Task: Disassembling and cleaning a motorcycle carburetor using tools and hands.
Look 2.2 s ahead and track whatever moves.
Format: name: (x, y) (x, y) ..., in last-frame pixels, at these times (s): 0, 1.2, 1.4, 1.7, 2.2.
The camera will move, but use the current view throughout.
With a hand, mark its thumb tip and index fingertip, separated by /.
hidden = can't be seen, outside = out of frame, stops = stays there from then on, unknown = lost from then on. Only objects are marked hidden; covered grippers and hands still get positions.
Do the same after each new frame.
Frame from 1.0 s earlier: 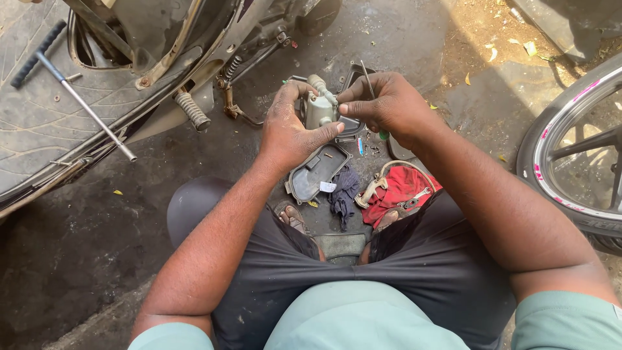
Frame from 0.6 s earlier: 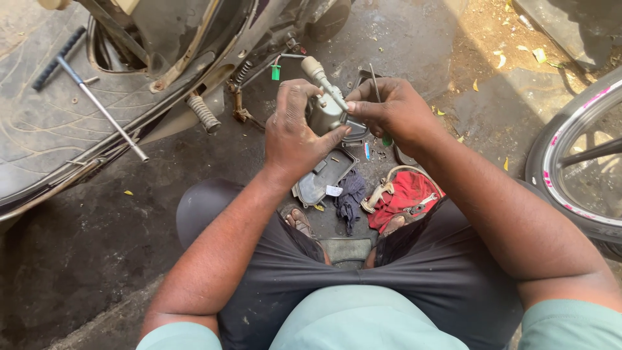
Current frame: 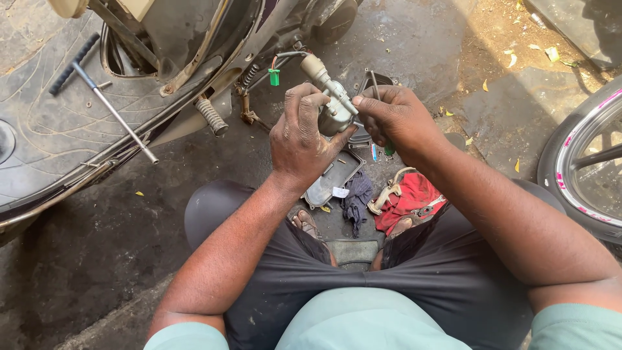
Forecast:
silver metal carburetor: (334, 111) (324, 113) (319, 109) stops
green-handled screwdriver: (381, 113) (396, 108) (396, 111) (389, 119) (385, 120)
left hand: (353, 131)/(325, 98) (334, 109)/(315, 97) (329, 103)/(311, 97) stops
right hand: (357, 99)/(361, 114) (380, 85)/(368, 84) (374, 82)/(366, 96) (358, 109)/(357, 109) (352, 107)/(354, 107)

